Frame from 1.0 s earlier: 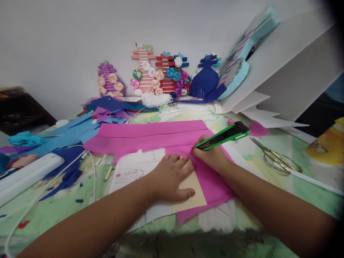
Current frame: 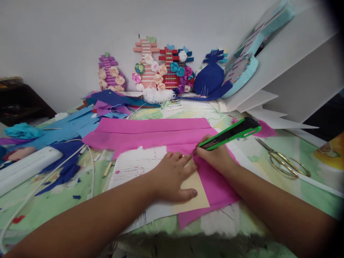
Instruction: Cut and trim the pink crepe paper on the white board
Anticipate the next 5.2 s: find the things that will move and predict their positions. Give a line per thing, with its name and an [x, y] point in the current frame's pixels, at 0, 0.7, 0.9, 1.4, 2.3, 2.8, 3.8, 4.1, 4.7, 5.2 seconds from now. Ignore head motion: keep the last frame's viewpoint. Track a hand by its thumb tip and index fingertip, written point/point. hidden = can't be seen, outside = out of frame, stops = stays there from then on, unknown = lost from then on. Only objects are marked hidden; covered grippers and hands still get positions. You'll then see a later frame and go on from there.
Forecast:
green and black utility knife: [230, 135] [225, 135] [222, 135] [229, 133] [224, 134] [225, 138] [238, 140] [233, 138] [232, 138] [226, 140]
pale yellow card: [188, 187] [188, 187] [188, 187] [174, 192] [169, 193] stops
left hand: [197, 194]/[199, 164] [197, 194]/[198, 164] [197, 195]/[198, 164] [191, 186]/[180, 174] [197, 193]/[199, 170] [195, 193]/[197, 170] [195, 194]/[196, 172] stops

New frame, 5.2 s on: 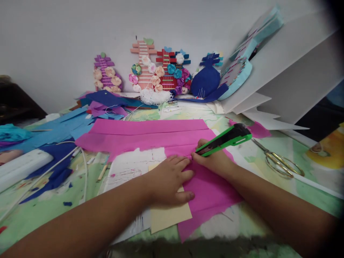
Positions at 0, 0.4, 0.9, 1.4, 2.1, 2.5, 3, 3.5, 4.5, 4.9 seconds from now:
green and black utility knife: [224, 141] [229, 138] [229, 136] [230, 136] [224, 140] [228, 135] [224, 137] [226, 133] [217, 131] [213, 130]

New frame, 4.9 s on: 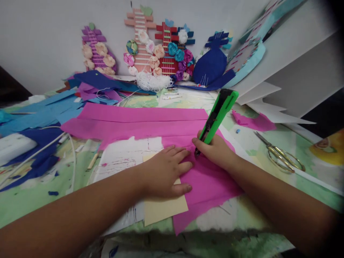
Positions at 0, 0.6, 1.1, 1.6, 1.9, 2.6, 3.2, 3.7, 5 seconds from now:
green and black utility knife: [217, 120] [199, 121] [235, 112] [225, 116] [217, 121] [233, 119] [231, 122] [230, 119] [227, 118]
right hand: [192, 139]/[201, 147] [188, 139]/[194, 147] [201, 133]/[205, 144] [194, 139]/[201, 147] [196, 137]/[204, 146] [194, 140]/[200, 145] [192, 147]/[200, 149] [194, 143]/[202, 147] [195, 142]/[203, 146]

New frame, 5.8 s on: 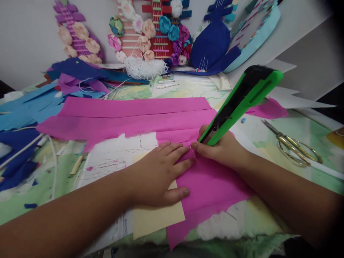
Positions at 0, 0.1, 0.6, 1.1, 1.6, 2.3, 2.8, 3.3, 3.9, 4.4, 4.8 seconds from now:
green and black utility knife: [238, 107] [235, 110] [236, 106] [234, 109] [237, 108] [232, 106] [235, 112] [231, 107] [228, 112] [225, 110] [228, 109]
right hand: [191, 146]/[204, 146] [190, 148]/[205, 148] [193, 142]/[202, 144] [192, 146]/[204, 147] [193, 143]/[204, 146] [194, 140]/[205, 145] [192, 148]/[205, 152] [194, 143]/[203, 148] [192, 148]/[204, 152] stops

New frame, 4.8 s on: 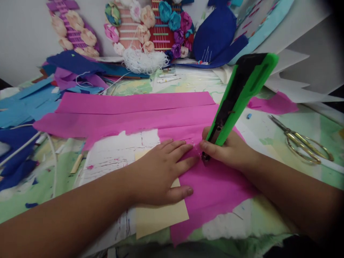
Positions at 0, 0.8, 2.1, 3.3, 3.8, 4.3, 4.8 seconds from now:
green and black utility knife: [237, 104] [241, 97] [281, 129] [303, 134] [283, 139] [267, 112] [237, 113]
left hand: [191, 191]/[198, 156] [191, 191]/[197, 157] [192, 191]/[201, 164] [192, 191]/[203, 167] stops
right hand: [196, 147]/[206, 151] [196, 141]/[208, 150] [210, 149]/[217, 155] [211, 152]/[221, 155] [206, 157]/[218, 160] [211, 140]/[218, 152] [202, 143]/[210, 154]

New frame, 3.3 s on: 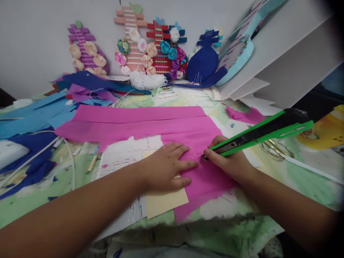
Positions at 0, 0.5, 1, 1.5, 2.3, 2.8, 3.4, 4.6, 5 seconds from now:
green and black utility knife: [258, 133] [249, 138] [237, 120] [220, 121] [219, 123] [218, 122] [224, 123] [225, 121] [223, 124]
right hand: [204, 150]/[212, 152] [201, 154]/[210, 156] [203, 141]/[210, 150] [197, 143]/[204, 152] [195, 146]/[203, 154] [197, 144]/[204, 154] [198, 146]/[206, 155] [201, 144]/[207, 157] [197, 148]/[204, 161]

